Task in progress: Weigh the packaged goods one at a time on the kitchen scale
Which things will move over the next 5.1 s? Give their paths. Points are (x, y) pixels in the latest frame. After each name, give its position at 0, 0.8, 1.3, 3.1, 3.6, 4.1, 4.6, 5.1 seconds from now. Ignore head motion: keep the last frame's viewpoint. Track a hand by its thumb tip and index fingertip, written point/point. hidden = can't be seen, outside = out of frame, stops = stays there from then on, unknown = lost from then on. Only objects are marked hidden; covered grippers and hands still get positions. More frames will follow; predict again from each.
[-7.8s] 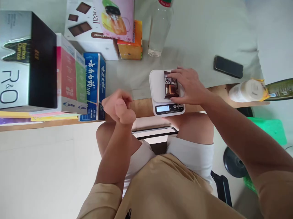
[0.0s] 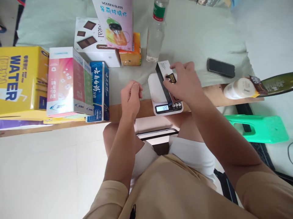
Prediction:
silver and black R&O box: (167, 82) (217, 91) (216, 85) (218, 87) stops
pink toothpaste box: (65, 82) (65, 82) (65, 82) (66, 79) (77, 76) (171, 73) (169, 84) (171, 81)
left hand: (137, 82)/(142, 93) (149, 81)/(149, 94) (150, 87)/(151, 96) (141, 96)/(139, 104) (143, 95)/(139, 103) (146, 96)/(143, 103) (149, 94)/(147, 101) (161, 91)/(159, 93)
right hand: (168, 84)/(170, 70) (214, 96)/(217, 86) (214, 92)/(214, 88) (75, 110)/(46, 110) (84, 108)/(66, 106) (165, 111)/(174, 98) (169, 104)/(166, 102) (196, 92)/(194, 82)

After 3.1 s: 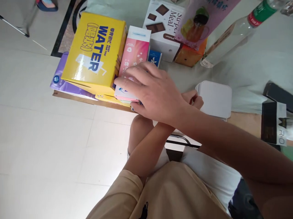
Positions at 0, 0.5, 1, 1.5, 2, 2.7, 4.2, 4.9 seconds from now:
pink toothpaste box: (134, 60) (144, 59) (265, 89) (226, 96) (230, 93) (230, 93) outside (287, 121)
left hand: (195, 99)/(192, 107) (198, 99)/(191, 106) (197, 100)/(193, 107) (200, 99)/(196, 106) (225, 102)/(217, 103) (230, 105)/(221, 90) (228, 102)/(226, 92) (229, 100)/(229, 92)
right hand: (136, 94)/(114, 85) (142, 94)/(129, 87) (248, 131)/(268, 120) (218, 117)/(218, 115) (256, 115)/(255, 102) (243, 122)/(250, 108) (269, 137)/outside (268, 137)/(286, 134)

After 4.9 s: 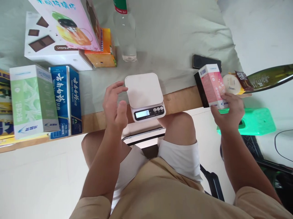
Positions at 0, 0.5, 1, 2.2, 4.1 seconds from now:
light green toothpaste box: (33, 101) (33, 101) (33, 101) (95, 91) (141, 92)
left hand: (123, 101)/(131, 90) (119, 100)/(127, 90) (118, 100)/(120, 97) unknown
right hand: (209, 106)/(217, 98) (205, 105)/(218, 94) (44, 138)/(23, 138) (121, 117)/(108, 86) unknown

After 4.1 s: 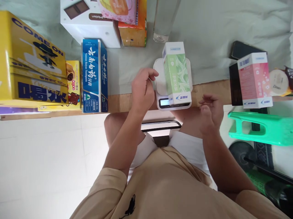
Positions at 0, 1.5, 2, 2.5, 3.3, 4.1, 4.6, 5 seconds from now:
light green toothpaste box: (177, 74) (289, 76) (269, 81) stops
left hand: (154, 73)/(157, 79) (159, 72)/(155, 87) (155, 70)/(155, 83) (151, 69)/(152, 85) (149, 69)/(152, 84) (145, 73)/(143, 87) (147, 78)/(142, 91) (157, 82)/(151, 95)

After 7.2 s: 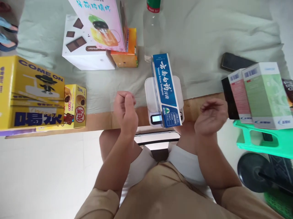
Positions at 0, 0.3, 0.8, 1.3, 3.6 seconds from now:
blue toothpaste box: (166, 90) (166, 90) (166, 90) (167, 91) outside
left hand: (128, 95)/(135, 100) (137, 96)/(143, 101) (156, 106)/(156, 116) (165, 109)/(156, 120) (188, 143)/(197, 123)
right hand: (223, 112)/(204, 104) (214, 117)/(197, 112) (197, 118)/(186, 112) (184, 119)/(178, 105) outside

